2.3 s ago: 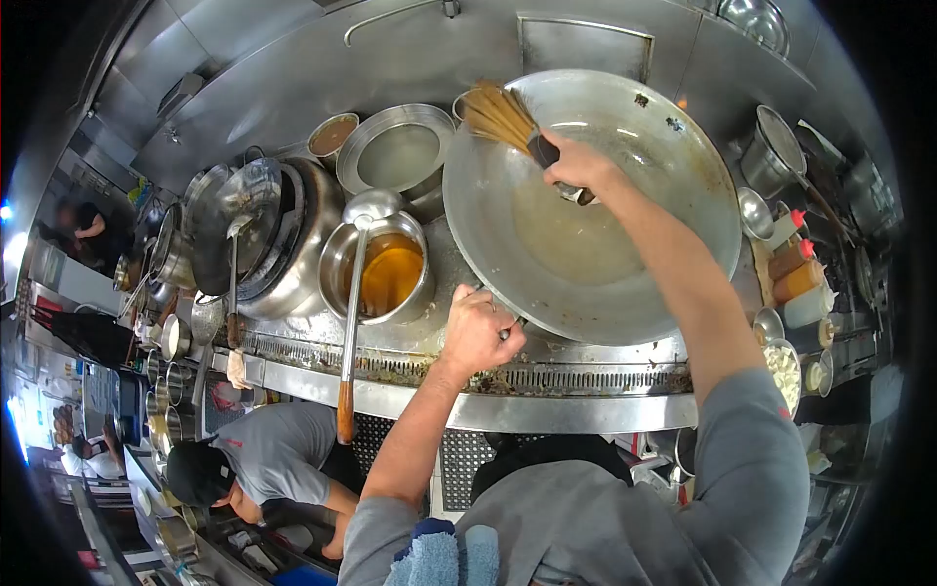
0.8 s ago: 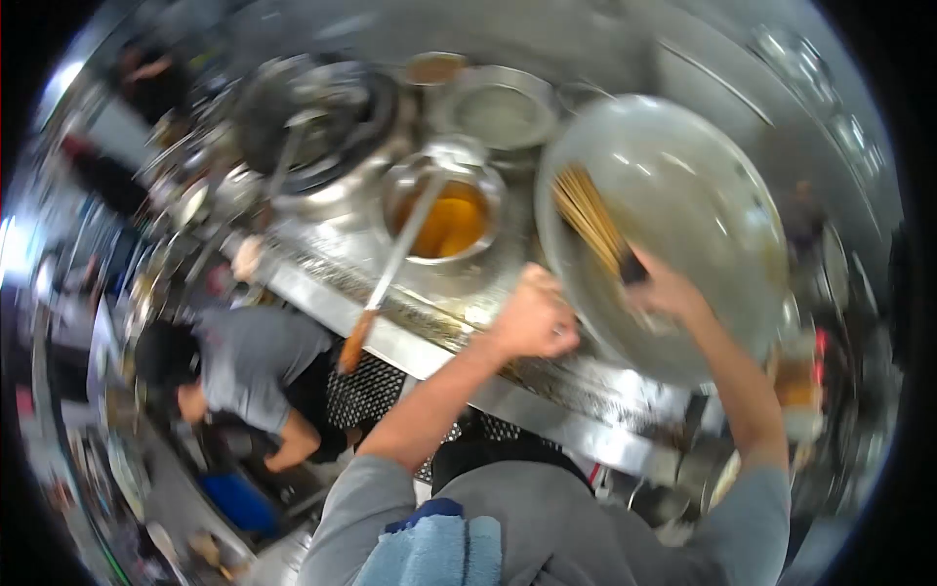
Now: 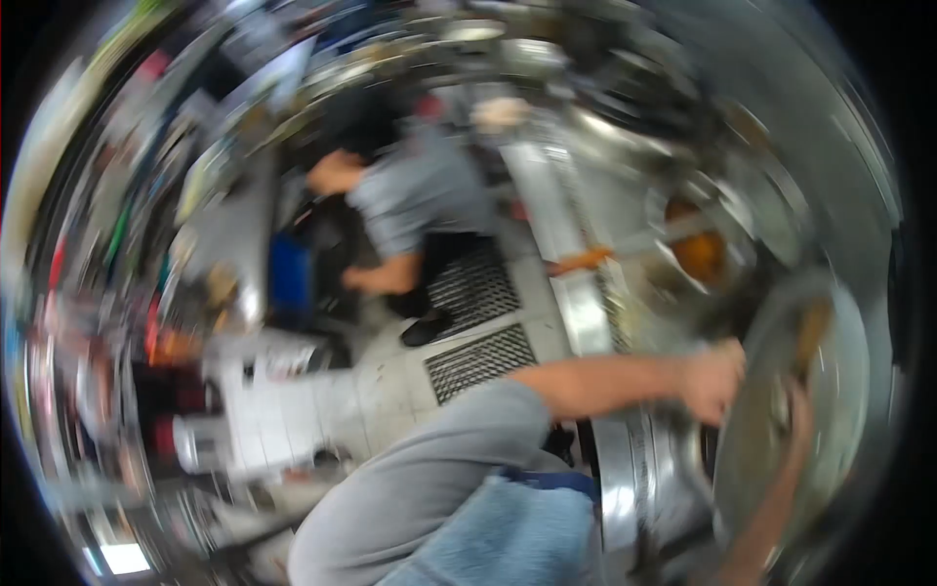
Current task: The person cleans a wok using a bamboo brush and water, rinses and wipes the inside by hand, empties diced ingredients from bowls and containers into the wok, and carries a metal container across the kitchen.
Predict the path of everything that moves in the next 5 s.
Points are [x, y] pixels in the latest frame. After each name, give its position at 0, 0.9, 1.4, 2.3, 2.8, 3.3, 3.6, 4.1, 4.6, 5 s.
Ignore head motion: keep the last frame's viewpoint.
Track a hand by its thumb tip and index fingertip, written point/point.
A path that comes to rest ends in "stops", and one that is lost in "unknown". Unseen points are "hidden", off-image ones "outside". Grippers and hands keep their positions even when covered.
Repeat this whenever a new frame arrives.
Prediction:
large steel wok: [791, 418] [801, 415] [793, 379] [800, 390] [805, 390] [800, 403] [795, 405] [789, 397] stops
bamboo wok brush: [804, 359] [819, 416] [748, 441] [740, 463] [789, 501] [805, 389] [762, 410] [817, 400] [740, 471] [813, 394]
left hand: [719, 419]/[720, 405] [708, 447]/[697, 433] [695, 496]/[693, 482] [690, 481]/[696, 479] [692, 482]/[697, 481] [690, 508]/[688, 497] [689, 523]/[688, 516] [690, 538]/[689, 535] stops
right hand: [785, 382]/[784, 374] [790, 450]/[814, 432] [731, 509]/[757, 460] [713, 532]/[744, 484] [751, 564]/[792, 525] [778, 427]/[798, 409] [738, 472]/[761, 425] [791, 437]/[814, 417] [721, 536]/[750, 488] [786, 435]/[812, 407]

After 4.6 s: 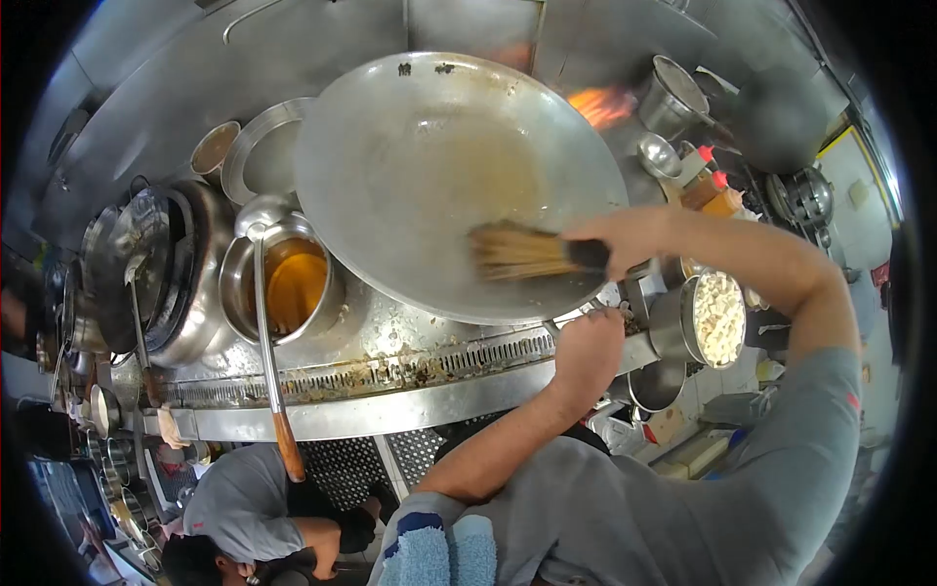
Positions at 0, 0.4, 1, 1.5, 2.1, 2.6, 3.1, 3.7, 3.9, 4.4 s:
large steel wok: [461, 188] [457, 190] [456, 188] [457, 185] [474, 184] [481, 185] [495, 186] [523, 179] [521, 184] [521, 192]
bamboo wok brush: [542, 253] [477, 131] [572, 192] [544, 155] [427, 200] [577, 140] [475, 247] [664, 172] [660, 214] [660, 321]
left hand: [613, 325]/[606, 326] [611, 330]/[605, 331] [619, 321]/[607, 326] [616, 324]/[607, 327] [616, 326]/[600, 329] [617, 321]/[599, 327] [618, 320]/[599, 328] [570, 334]/[551, 332] [564, 334]/[542, 329] [561, 335]/[544, 323]
right hand: [620, 275]/[568, 233] [516, 173]/[494, 130] [641, 220]/[600, 184] [600, 182]/[565, 146] [484, 249]/[449, 195] [631, 171]/[595, 140] [556, 275]/[494, 234] [721, 232]/[684, 167] [697, 274]/[680, 216] [667, 392]/[679, 335]

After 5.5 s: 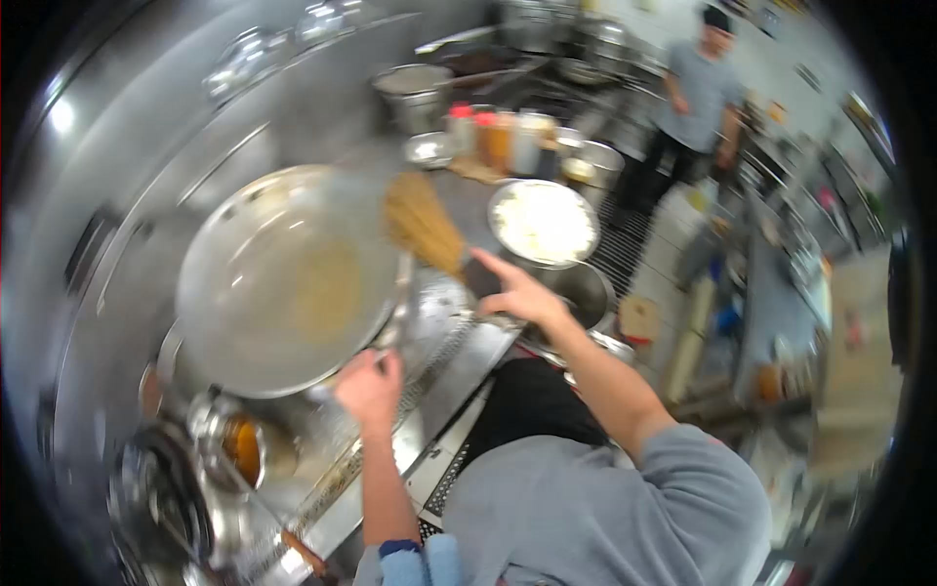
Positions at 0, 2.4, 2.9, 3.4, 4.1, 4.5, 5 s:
large steel wok: [290, 280] hidden hidden [298, 247] [297, 234] [302, 225] [299, 221]
bamboo wok brush: [439, 239] hidden hidden [398, 217] [377, 220] [379, 207] [375, 199]

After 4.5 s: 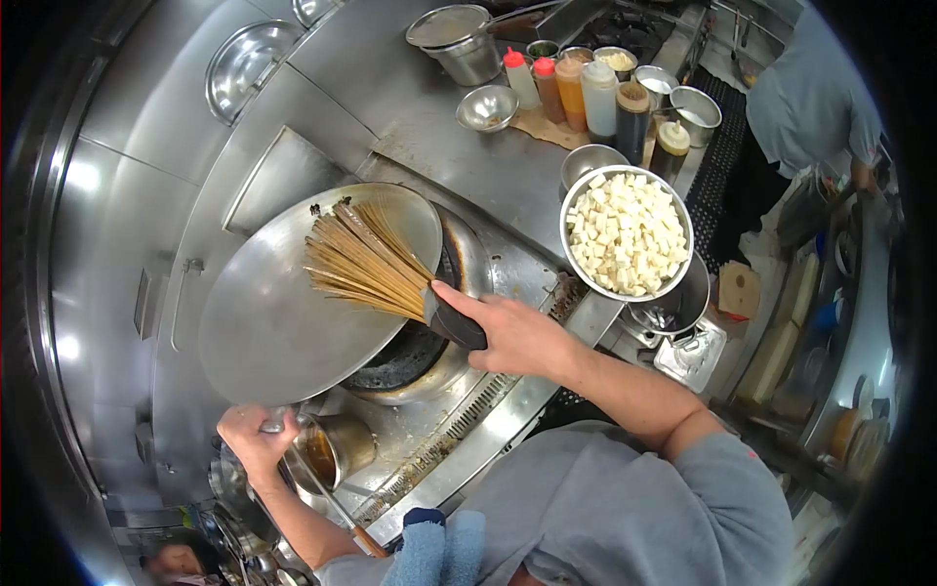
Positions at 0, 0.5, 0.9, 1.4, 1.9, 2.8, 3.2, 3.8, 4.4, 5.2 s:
large steel wok: [318, 294] [310, 287] [303, 277] [301, 272] [299, 271] [295, 264] [294, 262] [292, 255] [294, 247] [295, 238]
bamboo wok brush: [392, 274] [382, 272] [368, 270] [356, 268] [347, 266] [347, 253] [351, 253] [362, 236] [378, 220] [398, 231]
left hand: [288, 409]/[264, 427] [265, 393]/[238, 408] [230, 371]/[214, 388] [208, 353]/[199, 373] [193, 336]/[186, 360] [178, 304]/[170, 328] [178, 297]/[170, 319] [174, 266]/[162, 292] [176, 236]/[160, 261] [196, 245]/[175, 263]
right hand: [480, 356]/[441, 284] [473, 354]/[432, 280] [458, 356]/[415, 280] [447, 351]/[405, 274] [444, 347]/[400, 265] [439, 336]/[400, 251] [446, 330]/[403, 255] [448, 316]/[409, 237] [462, 303]/[423, 225] [480, 323]/[445, 246]

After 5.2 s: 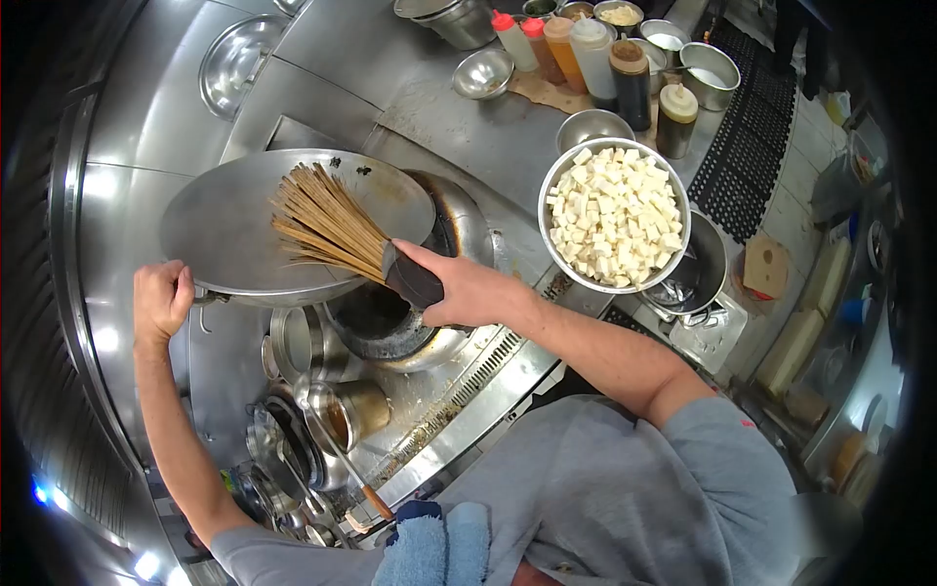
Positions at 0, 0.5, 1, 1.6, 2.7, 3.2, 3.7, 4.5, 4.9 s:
large steel wok: [296, 226] [304, 265] [350, 310] [356, 288] [355, 283] [355, 283] [355, 283] [359, 288] [365, 274]
bamboo wok brush: [353, 236] [339, 260] [388, 287] [383, 266] [358, 350] [374, 330] [368, 319] [316, 310] [302, 312]
swivel faucet spout: [202, 318] [202, 318] [202, 318] hidden [202, 301] [214, 303] [211, 276] stops
left hand: [187, 271]/[174, 287] [221, 353]/[216, 368] [356, 425]/[354, 441] [409, 384]/[408, 401] [212, 340]/[207, 335] [211, 298]/[219, 303] [247, 325]/[243, 316] [415, 393]/[412, 402] [421, 389]/[418, 396]
right hand: [433, 320]/[405, 242] [433, 324]/[391, 251] [460, 346]/[424, 280] [459, 342]/[430, 260] [377, 443]/[395, 367] [382, 425]/[410, 350] [408, 411]/[403, 326] [362, 353]/[371, 334] [359, 326]/[311, 286]

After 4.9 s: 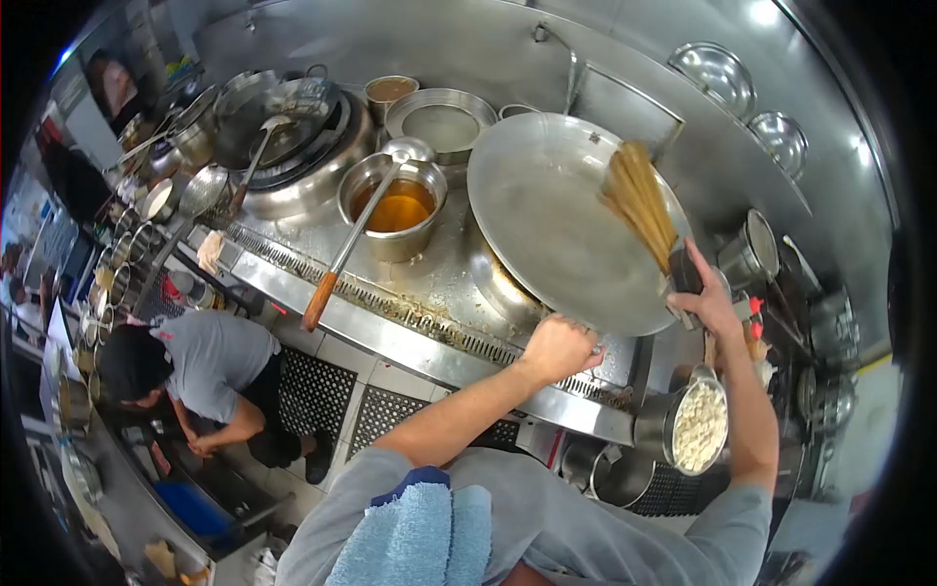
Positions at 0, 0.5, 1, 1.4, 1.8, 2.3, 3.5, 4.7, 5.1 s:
large steel wok: [583, 224] [546, 207] [579, 213] [567, 221] [550, 197] [527, 193] [571, 224] stops
bamboo wok brush: [653, 223] [588, 190] [595, 283] [562, 207] [594, 182] [530, 198] [601, 172] [563, 254] [563, 162]
left hand: [600, 354]/[579, 347] [594, 344]/[570, 335] [584, 352]/[572, 345] [594, 342]/[576, 341] [582, 338]/[562, 328] [570, 333]/[557, 325] [579, 332]/[562, 332] [540, 304]/[521, 302] [537, 303]/[521, 301]
right hand: [674, 301]/[683, 242] [626, 241]/[614, 216] [656, 310]/[627, 271] [596, 255]/[586, 215] [604, 245]/[588, 208] [576, 248]/[568, 213] [622, 223]/[615, 188] [616, 296]/[588, 251] [563, 211]/[576, 176]

